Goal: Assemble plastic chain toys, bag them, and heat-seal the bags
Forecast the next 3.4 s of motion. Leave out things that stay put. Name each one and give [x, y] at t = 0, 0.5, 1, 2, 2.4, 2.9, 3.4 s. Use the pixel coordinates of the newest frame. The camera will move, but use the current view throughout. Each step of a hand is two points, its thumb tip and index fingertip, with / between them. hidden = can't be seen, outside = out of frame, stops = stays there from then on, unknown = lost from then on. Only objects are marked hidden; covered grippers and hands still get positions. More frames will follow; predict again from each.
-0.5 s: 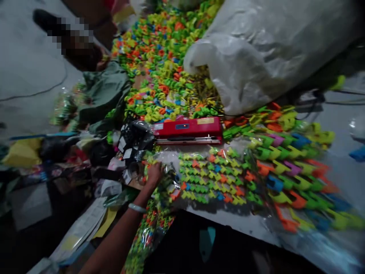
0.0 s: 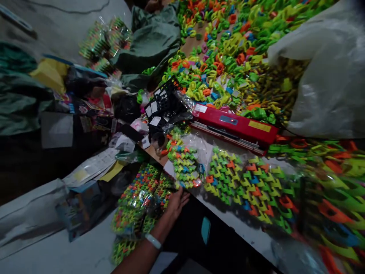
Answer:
small red lighter: hidden [198, 203] [190, 200] [186, 201] [187, 200] [185, 199] [184, 201]
left hand: [184, 186]/[187, 190] [178, 184]/[179, 187] [179, 188]/[180, 191] [177, 191]/[177, 193] stops
right hand: [248, 231]/[249, 232] [194, 203]/[195, 204] [191, 193]/[189, 209] [189, 193]/[184, 202] [189, 192]/[185, 201] [186, 193]/[183, 200] [186, 192]/[182, 203]

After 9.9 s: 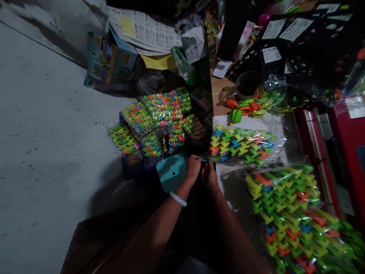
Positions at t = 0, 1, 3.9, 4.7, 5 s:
clear bag of colorful plastic chain toys: [242, 145] [238, 145] [233, 142] stops
left hand: [201, 156]/[201, 159] [192, 151]/[192, 153] [208, 165]/[208, 168] [206, 159]/[206, 161] [206, 157]/[206, 159]

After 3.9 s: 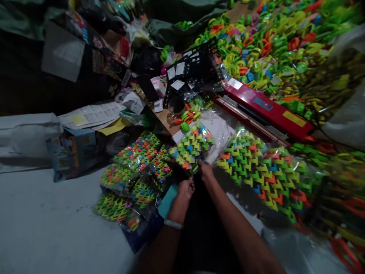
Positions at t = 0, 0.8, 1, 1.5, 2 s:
left hand: [191, 175]/[193, 178] [186, 172]/[187, 173] [185, 170]/[186, 172] [189, 169]/[190, 171] [189, 166]/[191, 168]
right hand: [198, 158]/[200, 162] [193, 163]/[194, 169] [197, 160]/[195, 165] unknown

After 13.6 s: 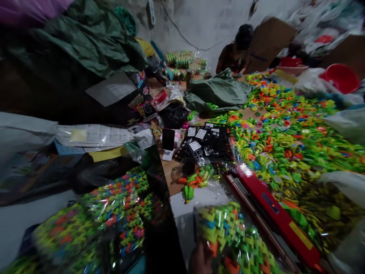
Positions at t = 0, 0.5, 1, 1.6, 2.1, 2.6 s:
clear bag of colorful plastic chain toys: [220, 226] [206, 213] [187, 216] [190, 219] [192, 220] [188, 221]
left hand: [196, 246]/[191, 244] [190, 234]/[189, 226] [170, 239]/[172, 226] [179, 252]/[177, 243] [180, 253]/[176, 250] [175, 250]/[172, 246]

